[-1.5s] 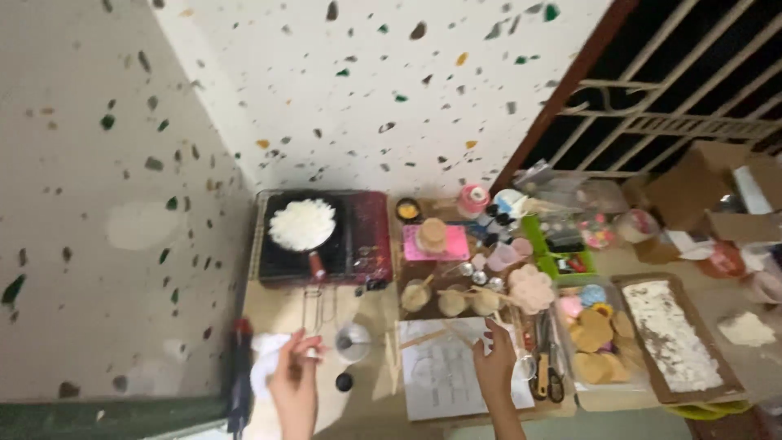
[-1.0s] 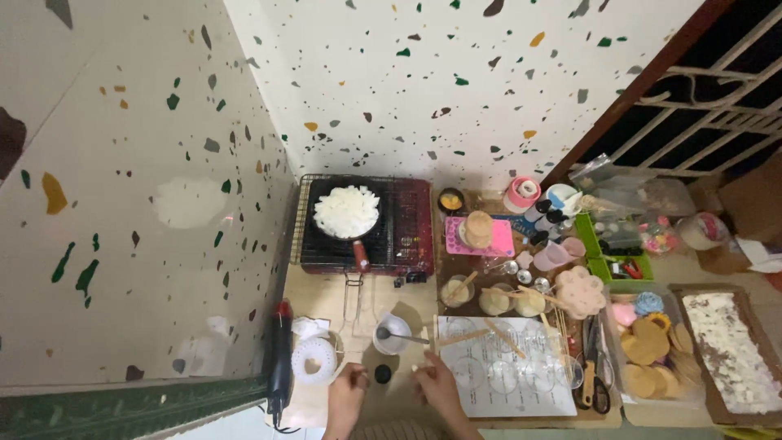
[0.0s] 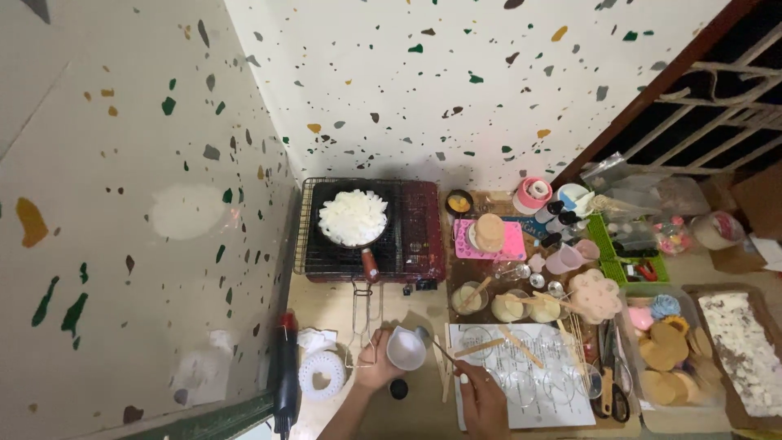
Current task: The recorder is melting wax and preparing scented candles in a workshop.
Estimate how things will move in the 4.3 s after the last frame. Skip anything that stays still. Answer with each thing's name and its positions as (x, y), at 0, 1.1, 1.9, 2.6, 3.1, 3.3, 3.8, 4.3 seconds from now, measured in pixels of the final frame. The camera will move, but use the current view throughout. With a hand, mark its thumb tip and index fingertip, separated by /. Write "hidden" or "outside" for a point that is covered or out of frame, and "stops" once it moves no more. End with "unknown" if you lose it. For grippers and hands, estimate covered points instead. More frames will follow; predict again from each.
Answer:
long metal spoon: (439, 348) (418, 354) (423, 349) stops
dark fragrance bottle with white label: (398, 390) (398, 390) (383, 394) (476, 397) (498, 364) (491, 364) (492, 361) (481, 360)
black bottle cap: (398, 389) (398, 389) (392, 387) (498, 368) (525, 338) (529, 356) (541, 364) (598, 365)
left hand: (408, 365)/(393, 332) (411, 361)/(396, 320) (392, 404)/(382, 379) (476, 412)/(469, 372) (489, 371)/(467, 344) (478, 368)/(467, 325) (476, 361)/(467, 320) (472, 378)/(473, 336)
right hand: (468, 382)/(460, 363) (435, 371)/(432, 356) (391, 383)/(405, 378) (487, 352)/(505, 343) (499, 314)/(517, 309) (513, 344)/(506, 308) (523, 354)/(504, 300) (592, 373)/(591, 345)

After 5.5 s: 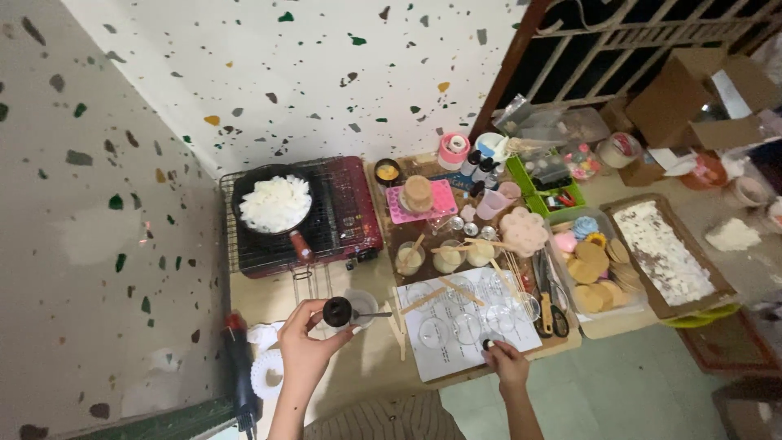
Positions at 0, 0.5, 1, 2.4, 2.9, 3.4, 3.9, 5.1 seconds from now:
long metal spoon: (373, 315) (373, 315) (376, 305) (396, 301) (396, 302) (397, 300) (393, 304) (401, 302)
dark fragrance bottle with white label: (335, 317) (317, 319) (317, 321) (340, 305) stops
left hand: (350, 328)/(336, 306) (334, 326)/(319, 307) (333, 331)/(318, 311) (336, 325)/(329, 300) (332, 324)/(331, 297) (334, 323)/(331, 296) (344, 318)/(333, 298) (340, 322)/(335, 293)
right hand: (494, 346)/(494, 342) (449, 354)/(450, 341) (383, 317)/(377, 308) (440, 300)/(429, 298) (434, 301)/(423, 299) (435, 300)/(424, 299) (424, 316)/(416, 309) (439, 300)/(426, 301)

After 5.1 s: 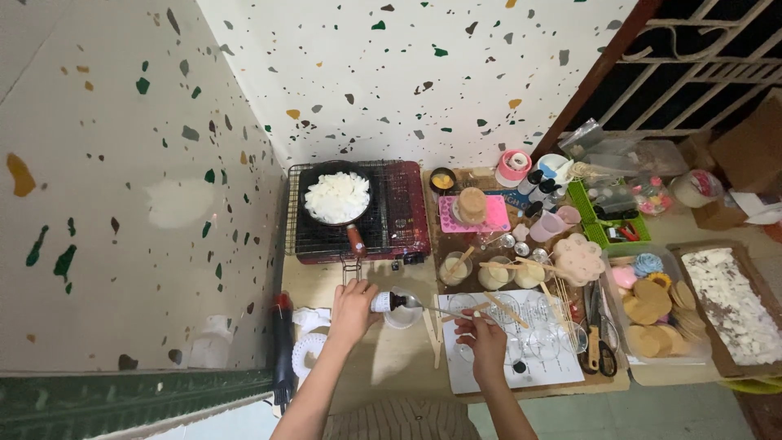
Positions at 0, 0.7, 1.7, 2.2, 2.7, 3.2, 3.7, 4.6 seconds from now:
right hand: (478, 315)/(464, 313) (475, 314)/(462, 314) (468, 319)/(459, 315) (460, 327)/(452, 322) (473, 319)/(462, 315) stops

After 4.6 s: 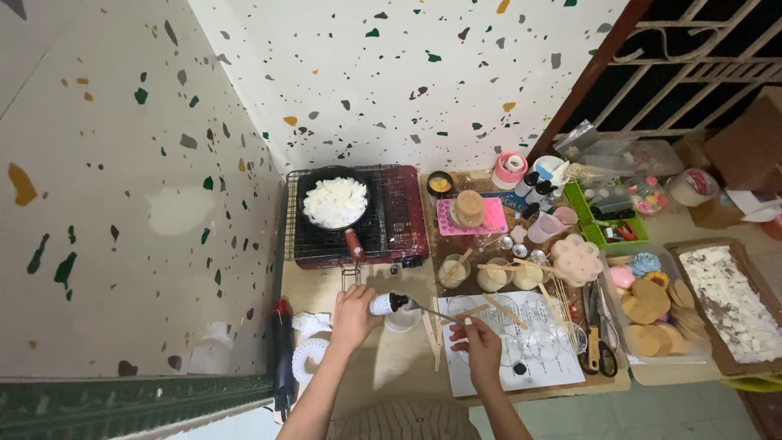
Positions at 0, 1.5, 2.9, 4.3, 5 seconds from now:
long metal spoon: (435, 313) (412, 320) stops
dark fragrance bottle with white label: (385, 303) (392, 308) (411, 306) (364, 372) (362, 373)
pale lilac measuring cup: (544, 227) (544, 227) (544, 219) (485, 382) (439, 342)
left hand: (380, 319)/(376, 300) (389, 325)/(392, 315) (400, 334)/(392, 311) (378, 375)/(367, 358) (369, 380)/(364, 361)
right hand: (469, 320)/(458, 318) (430, 336)/(432, 313) (554, 222)/(551, 227) (508, 396)/(501, 405) (465, 355)/(460, 367)

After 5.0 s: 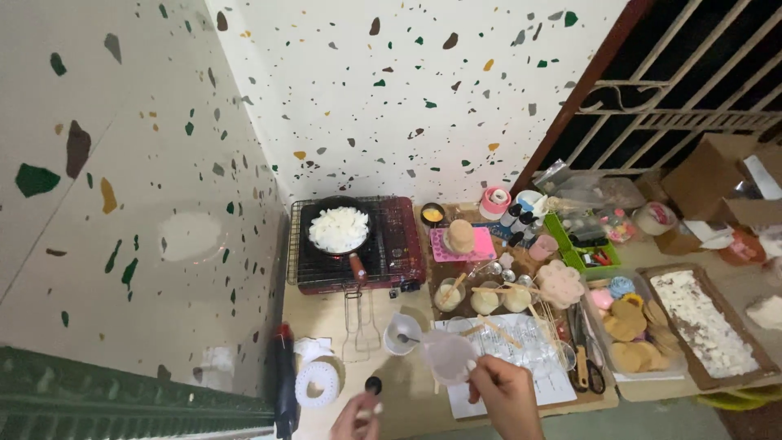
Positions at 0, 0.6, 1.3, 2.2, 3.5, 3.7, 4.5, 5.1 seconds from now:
pale lilac measuring cup: (448, 357) (422, 339) (427, 352) (433, 380) (438, 388) (434, 384) (440, 376) (416, 333)
left hand: (376, 406)/(371, 387) (400, 330)/(420, 327) (408, 336)/(435, 343) (420, 349)/(437, 359) (421, 354)/(441, 365) (418, 353)/(438, 365) (424, 356)/(445, 365) (435, 415)/(439, 412)
right hand: (474, 369)/(470, 380) (440, 352)/(449, 344) (440, 352)/(449, 338) (443, 369)/(438, 352) (452, 369)/(444, 358) (452, 377)/(446, 364) (467, 403)/(474, 372) (431, 349)/(428, 321)

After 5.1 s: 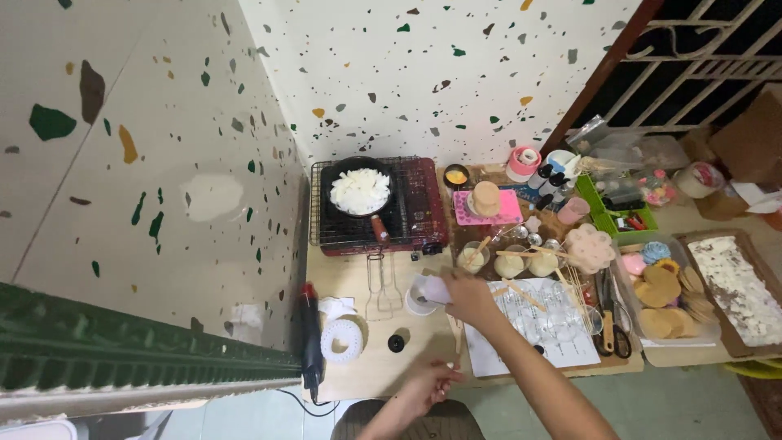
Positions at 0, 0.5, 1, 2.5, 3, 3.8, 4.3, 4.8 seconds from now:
long metal spoon: (424, 301) (424, 301) (424, 301) (424, 301) (439, 296) (445, 297) (465, 331) (464, 344)
dark fragrance bottle with white label: (396, 343) (396, 343) (396, 343) (399, 338) (397, 339) (392, 343) (414, 341) (419, 343)
pale lilac measuring cup: (434, 288) (422, 292) (421, 293) (427, 338) stops
left hand: (450, 367)/(455, 365) (435, 376)/(438, 367) (394, 371)/(386, 363) (396, 352)/(393, 328) (397, 354)/(393, 332) (395, 354)/(388, 335) (407, 354)/(404, 331) (406, 357)/(407, 331)
right hand: (449, 304)/(446, 278) (427, 299)/(424, 275) (426, 300)/(423, 274) (423, 350)/(432, 328) (452, 308)/(465, 296) (457, 305)/(453, 300) (508, 331)/(496, 332) (504, 345)/(490, 346)

